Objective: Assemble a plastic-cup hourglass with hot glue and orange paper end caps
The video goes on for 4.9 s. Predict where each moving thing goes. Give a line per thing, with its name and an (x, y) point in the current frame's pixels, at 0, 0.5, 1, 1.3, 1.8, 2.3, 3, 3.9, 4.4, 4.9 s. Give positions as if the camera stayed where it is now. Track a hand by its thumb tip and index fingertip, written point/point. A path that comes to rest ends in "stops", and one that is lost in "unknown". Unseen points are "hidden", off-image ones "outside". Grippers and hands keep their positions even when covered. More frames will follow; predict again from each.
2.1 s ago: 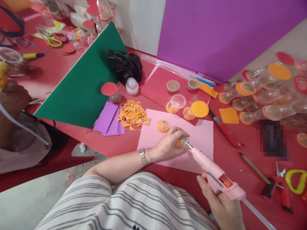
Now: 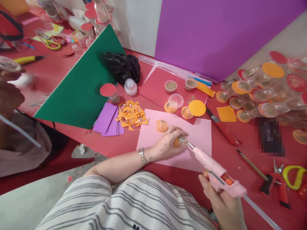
pink hot glue gun: (218, 174) (214, 172) (227, 164) (229, 163) (225, 159) (224, 158) stops
sand-filled plastic cup with orange cap: (180, 141) (179, 141) (180, 141) (180, 141) (181, 140) (184, 143) (187, 146) (181, 138) (182, 139) (186, 139)
empty plastic cup with orange cap: (162, 125) (162, 125) (162, 125) (162, 125) (162, 125) (162, 125) (162, 125) (166, 127) (171, 129) (177, 131)
left hand: (187, 148)/(188, 137) (187, 149)/(188, 137) (186, 150)/(188, 137) (186, 150)/(187, 135) (189, 151)/(186, 134) (191, 155)/(189, 137) (195, 162)/(191, 138) (162, 132)/(168, 122) (173, 138)/(174, 123) (175, 137)/(183, 120)
right hand: (203, 181)/(197, 177) (201, 182)/(192, 180) (214, 170)/(209, 168) (217, 169)/(213, 163) (223, 162)/(216, 160) unknown

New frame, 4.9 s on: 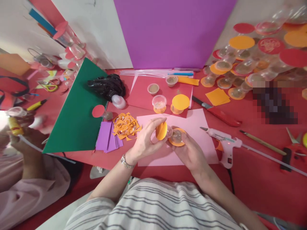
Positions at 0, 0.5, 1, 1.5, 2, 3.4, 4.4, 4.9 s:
sand-filled plastic cup with orange cap: (177, 137) (179, 137) (179, 139) (180, 142) (182, 140) (178, 144) (178, 144) (182, 136)
empty plastic cup with orange cap: (164, 132) (167, 131) (172, 132) (178, 130) (184, 128) (178, 132) (178, 131) (185, 122)
left hand: (166, 138)/(167, 120) (170, 136)/(172, 117) (173, 137)/(176, 118) (183, 144)/(175, 111) (176, 136)/(173, 119) (178, 140)/(178, 121) (177, 139)/(178, 122) (183, 139)/(174, 110)
right hand: (182, 131)/(174, 128) (182, 131)/(176, 129) (183, 131)/(176, 129) (185, 130)/(174, 130) (187, 132)/(178, 130) (183, 131)/(175, 130) (183, 133)/(176, 134) (189, 124)/(179, 126)

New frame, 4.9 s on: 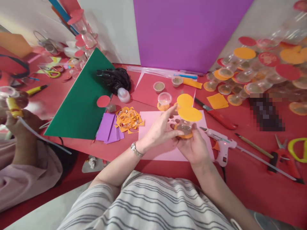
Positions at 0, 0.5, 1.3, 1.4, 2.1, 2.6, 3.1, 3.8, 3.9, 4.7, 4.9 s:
sand-filled plastic cup with orange cap: (185, 130) (181, 124) (179, 126) (182, 125) (189, 125) (187, 125) (189, 125) (202, 126) (203, 126) (208, 130) (207, 129)
empty plastic cup with orange cap: (189, 117) (184, 110) (194, 121) (199, 120) (206, 118) (205, 117) (208, 116) (222, 114) (225, 114) (229, 114) (228, 113)
left hand: (185, 133)/(179, 106) (189, 127)/(184, 112) (186, 136)/(181, 120) (185, 135)/(180, 121) (166, 118)/(166, 121) (127, 121)/(132, 117) (142, 117)/(143, 115) (187, 131)/(189, 130) (182, 129)/(182, 131) (180, 130)/(179, 134) (175, 126)/(174, 128)
right hand: (192, 120)/(182, 121) (201, 119)/(178, 122) (181, 129)/(182, 122) (184, 128)/(185, 119) (190, 126)/(196, 116) (190, 126)/(194, 119) (193, 126)/(194, 120) (212, 126)/(202, 117) (215, 125)/(202, 118) (225, 128)/(205, 119) (224, 127)/(204, 119)

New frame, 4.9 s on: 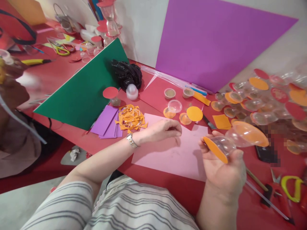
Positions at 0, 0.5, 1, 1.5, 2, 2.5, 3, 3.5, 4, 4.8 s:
sand-filled plastic cup with orange cap: (219, 148) (242, 161) (232, 149) (219, 143) (201, 142) (199, 141) (196, 140) (190, 142) (185, 143) (185, 143)
empty plastic cup with orange cap: (246, 135) (287, 149) (268, 142) (246, 137) (223, 136) (219, 135) (215, 135) (202, 133) (200, 137) (201, 139)
left hand: (182, 136)/(180, 138) (191, 137)/(190, 141) (193, 136)/(192, 136) (164, 126)/(166, 129) (127, 107)/(127, 107) (131, 103)/(134, 99) (191, 141)/(190, 121) (194, 137)/(197, 130) (195, 140)/(192, 137) (194, 141)/(191, 137)
right hand: (241, 150)/(216, 136) (274, 167)/(237, 142) (253, 151)/(232, 137) (232, 145)/(219, 134) (210, 143)/(205, 133) (207, 143)/(201, 133) (201, 142)/(200, 134) (189, 144)/(191, 137) (190, 144)/(194, 137) (191, 143)/(193, 138)

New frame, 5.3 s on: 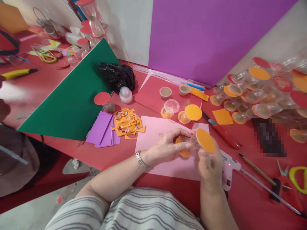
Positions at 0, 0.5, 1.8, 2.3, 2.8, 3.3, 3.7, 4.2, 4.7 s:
sand-filled plastic cup with orange cap: (185, 146) (183, 145) (182, 143) (182, 143) (184, 143) (183, 145) (183, 145) (183, 144) (183, 136)
left hand: (196, 146)/(191, 139) (195, 144)/(191, 140) (192, 152)/(191, 140) (192, 152)/(189, 140) (187, 151)/(188, 138) (198, 155)/(193, 144) (197, 154)/(193, 143) (196, 153)/(192, 142) (186, 140)/(191, 131)
right hand: (196, 147)/(195, 135) (204, 150)/(215, 128) (207, 147)/(200, 132) (205, 145)/(200, 132) (200, 146)/(204, 131) (202, 150)/(201, 134) (201, 151)/(200, 134) (200, 149)/(201, 133) (198, 148)/(208, 131)

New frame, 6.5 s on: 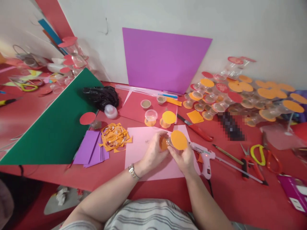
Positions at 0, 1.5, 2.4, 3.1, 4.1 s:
sand-filled plastic cup with orange cap: (165, 142) (249, 120) (238, 122) (245, 120) (245, 120)
empty plastic cup with orange cap: (177, 141) (263, 116) (245, 117) (251, 115) (251, 115)
right hand: (168, 146)/(172, 135) (250, 113)/(255, 112) (237, 118)/(241, 117) (238, 126)/(241, 125) (261, 111)/(266, 110)

